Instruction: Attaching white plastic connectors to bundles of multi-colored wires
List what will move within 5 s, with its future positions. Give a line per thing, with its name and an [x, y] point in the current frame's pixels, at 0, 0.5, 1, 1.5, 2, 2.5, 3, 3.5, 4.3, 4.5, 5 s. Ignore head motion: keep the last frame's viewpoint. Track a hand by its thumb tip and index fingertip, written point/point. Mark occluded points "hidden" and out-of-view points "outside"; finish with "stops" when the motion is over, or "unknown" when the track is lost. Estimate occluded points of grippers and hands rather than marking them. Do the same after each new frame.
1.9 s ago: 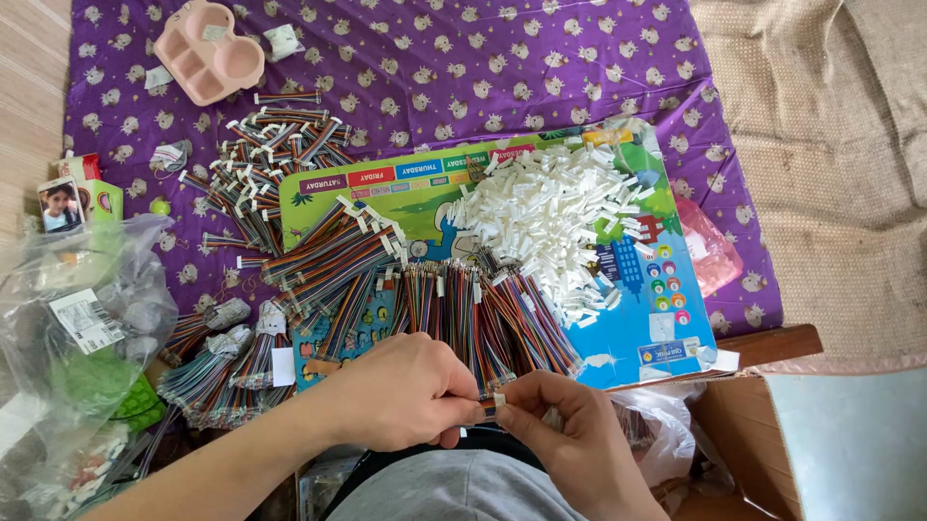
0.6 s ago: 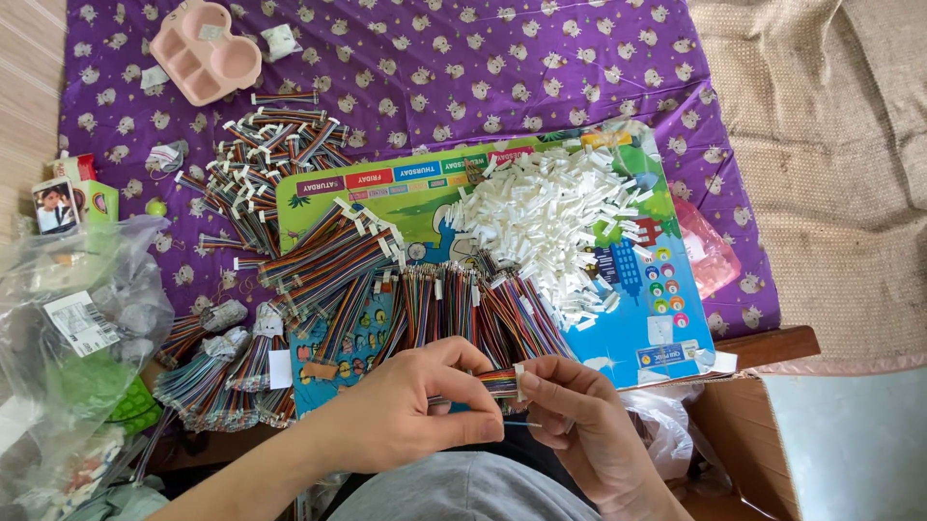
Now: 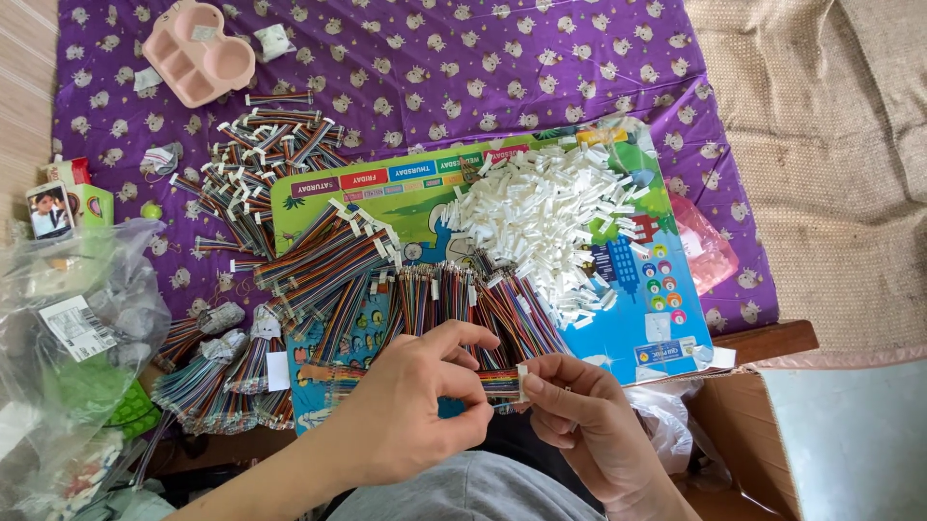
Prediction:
multi-colored wire bundle: [490, 385] [486, 381] [344, 244] hidden hidden hidden hidden hidden hidden hidden hidden
multi-colored wire bundle: hidden hidden hidden hidden [521, 308] [487, 383] [475, 396] [449, 381] [467, 368] [470, 371] [443, 385]
left hand: [487, 410]/[477, 430] [489, 403]/[478, 420] [340, 250]/[345, 249] [425, 286]/[414, 303] [537, 362]/[549, 360] [536, 337]/[537, 351] [527, 350]/[525, 366] [520, 325]/[526, 336] [512, 330]/[525, 331] [511, 331]/[525, 333] [502, 335]/[511, 339]
right hand: [527, 383]/[520, 376] [517, 378]/[513, 378] [567, 356]/[579, 352] [575, 358]/[573, 368] [520, 378]/[525, 405] [551, 319]/[528, 312] [520, 300]/[499, 321] [540, 287]/[503, 306] [533, 304]/[542, 357] [539, 303]/[494, 316] [541, 343]/[522, 308]

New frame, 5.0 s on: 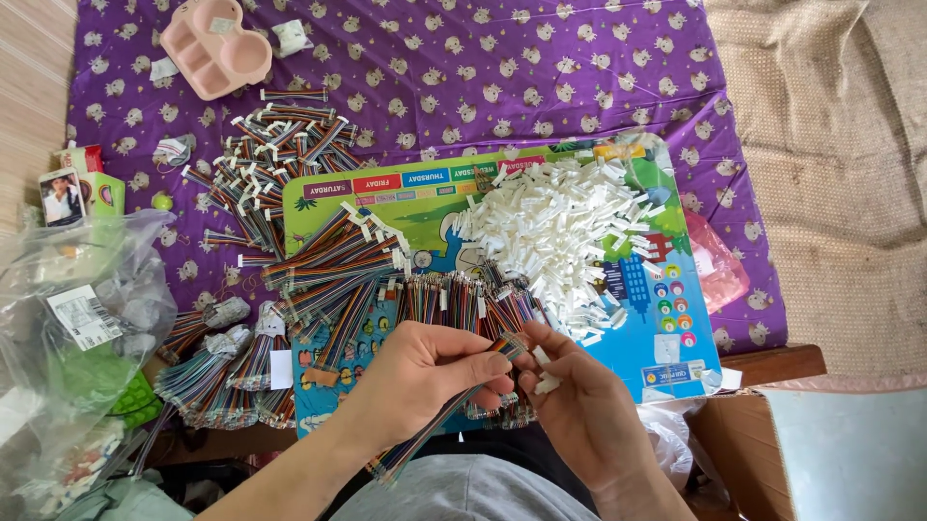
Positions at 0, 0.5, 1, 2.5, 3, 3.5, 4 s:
multi-colored wire bundle: [446, 412] [440, 426] [443, 444] [420, 440] [417, 440] [483, 415] [476, 402]
white plastic connector: [540, 356] [530, 370] [524, 402] [520, 417] [505, 417] [501, 411] [505, 397]
left hand: [509, 364]/[517, 368] [506, 396]/[511, 407] [514, 429]/[518, 439] [497, 435]/[490, 445] [491, 436]/[473, 454] [488, 425]/[466, 456] [487, 410]/[456, 427]
right hand: [546, 368]/[529, 330] [531, 362]/[520, 336] [513, 420]/[494, 399] [519, 426]/[521, 420] [501, 428]/[508, 434] [495, 419]/[496, 419] [506, 409]/[506, 399]

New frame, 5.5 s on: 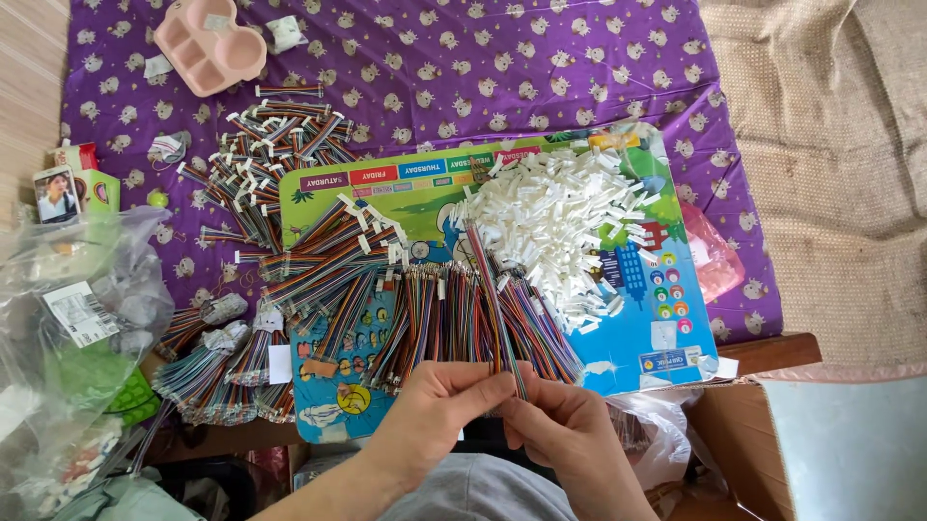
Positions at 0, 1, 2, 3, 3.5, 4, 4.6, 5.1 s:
multi-colored wire bundle: [495, 316] [474, 323] [457, 432] [457, 431] [403, 440] [487, 438] [436, 427] [488, 436]
left hand: [516, 376]/[536, 401] [515, 361]/[529, 372] [521, 383]/[483, 407] [506, 376]/[511, 401] [456, 398]/[464, 411] [531, 388]/[528, 413] [495, 379]/[480, 409] [544, 380]/[542, 398]
right hand: [504, 393]/[503, 424] [496, 408]/[532, 441] [525, 342]/[506, 351] [523, 349]/[489, 348] [474, 365]/[443, 366] [538, 349]/[497, 358] [492, 342]/[467, 353] [548, 342]/[510, 357]

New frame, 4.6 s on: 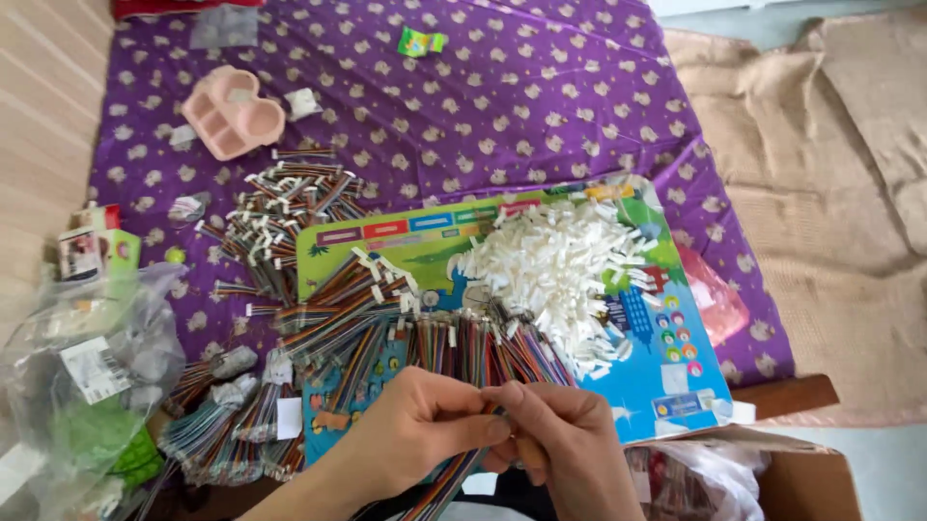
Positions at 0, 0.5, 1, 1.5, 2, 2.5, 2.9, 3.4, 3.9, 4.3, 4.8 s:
multi-colored wire bundle: [452, 475] [504, 483] [467, 485] [479, 462] [519, 412] [525, 417] [470, 452] [478, 483] [557, 448] [487, 491] [461, 498]
white plastic connector: hidden hidden hidden hidden hidden hidden [549, 399] [557, 416] [566, 434] [573, 449] [553, 462]
white plastic connector: hidden hidden hidden hidden hidden hidden [560, 440] [574, 453] [589, 467] [603, 478] [590, 492]
left hand: [509, 423]/[495, 454] [556, 423]/[556, 442] [540, 425]/[544, 440] [531, 409]/[547, 416] [529, 416]/[546, 425] [539, 431]/[551, 450] [519, 413]/[527, 426] [549, 444]/[560, 449] [571, 462]/[582, 470] [567, 474]/[562, 490] [543, 485]/[531, 504]
right hand: [504, 387]/[479, 398] [558, 385]/[522, 401] [536, 389]/[496, 396] [548, 379]/[506, 382] [551, 395]/[510, 393] [535, 392]/[510, 407] [550, 421]/[526, 372] [551, 427]/[541, 421] [562, 445]/[530, 421] [572, 444]/[569, 438] [551, 459]/[544, 454]

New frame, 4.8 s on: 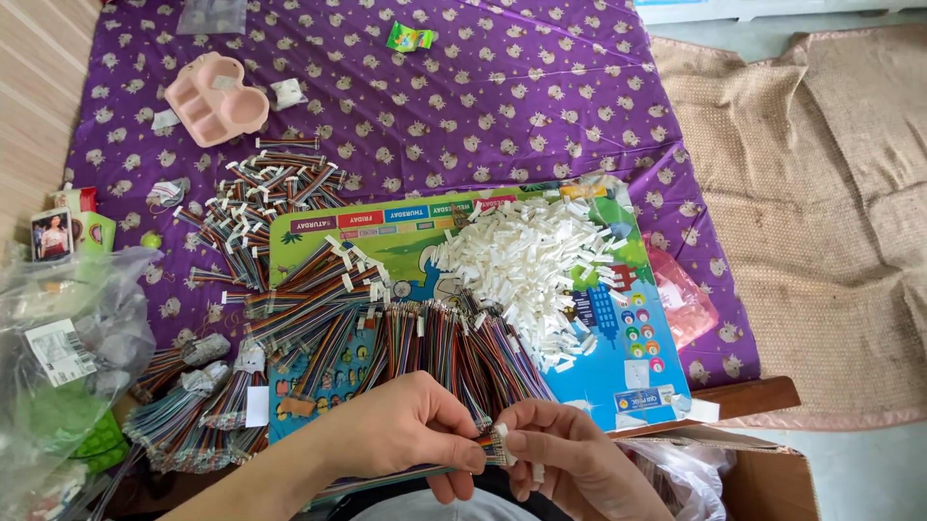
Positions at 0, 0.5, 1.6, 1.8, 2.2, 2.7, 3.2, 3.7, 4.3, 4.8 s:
multi-colored wire bundle: [410, 473] [411, 472] [461, 440] [470, 436] [482, 436] [469, 431] [454, 423] [312, 274] hidden hidden
white plastic connector: [504, 443] [507, 456] [486, 442] [496, 434] [501, 431] [483, 426] [474, 417] hidden hidden hidden
white plastic connector: [537, 472] hidden hidden [542, 470] [554, 432] [535, 432] [523, 430] hidden hidden hidden
left hand: [488, 460]/[475, 479] [488, 469]/[479, 481] [466, 456]/[464, 462] [481, 453]/[476, 462] [492, 451]/[477, 471] [471, 440]/[450, 469] [464, 439]/[428, 463] [368, 290]/[368, 308] [457, 441]/[450, 423] [460, 415]/[496, 404]
right hand: [502, 439]/[497, 435] [509, 456]/[501, 441] [487, 446]/[486, 443] [497, 438]/[498, 436] [496, 441]/[503, 440] [476, 437]/[485, 436] [468, 430]/[471, 429] [521, 370]/[516, 391] [470, 418]/[482, 403] [477, 441]/[487, 460]

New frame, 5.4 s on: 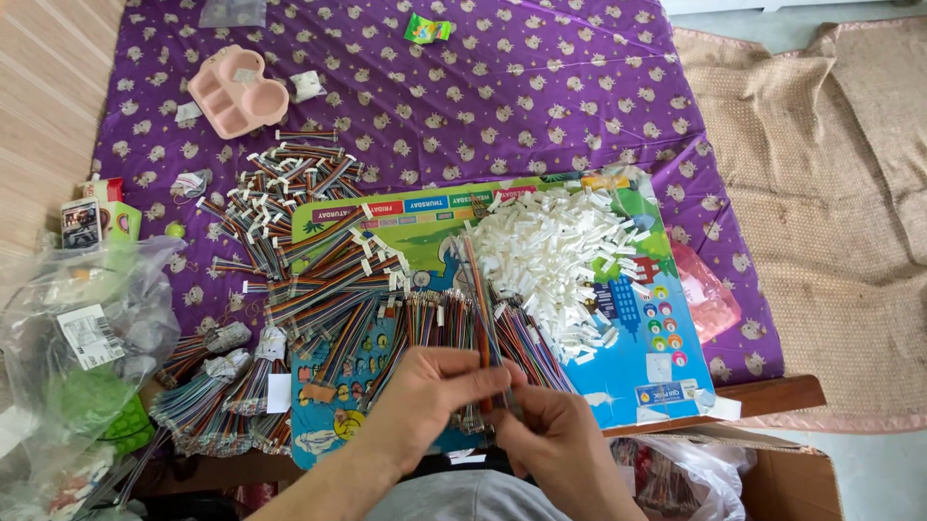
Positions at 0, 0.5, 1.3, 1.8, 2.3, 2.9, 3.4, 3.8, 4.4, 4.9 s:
multi-colored wire bundle: [482, 321] [473, 366] [468, 394] [466, 392] [491, 337] [492, 387] [489, 378] [412, 405] stops
white plastic connector: hidden hidden hidden hidden hidden [513, 356] [514, 368] [516, 379] [512, 394] [514, 394]
left hand: [516, 374]/[526, 376] [498, 314]/[507, 329] [515, 358]/[505, 379] [510, 358]/[482, 382] [505, 337]/[513, 352] [498, 392]/[499, 409] [493, 384]/[505, 390] [485, 400]/[476, 419] [492, 402]/[477, 416] [490, 402]/[480, 412]
right hand: [494, 412]/[514, 447] [521, 392]/[495, 393] [521, 325]/[520, 343] [520, 309]/[482, 343] [510, 308]/[490, 321] [521, 362]/[503, 349] [512, 395]/[502, 361] [518, 383]/[501, 362] [512, 395]/[494, 375] [516, 402]/[498, 378]

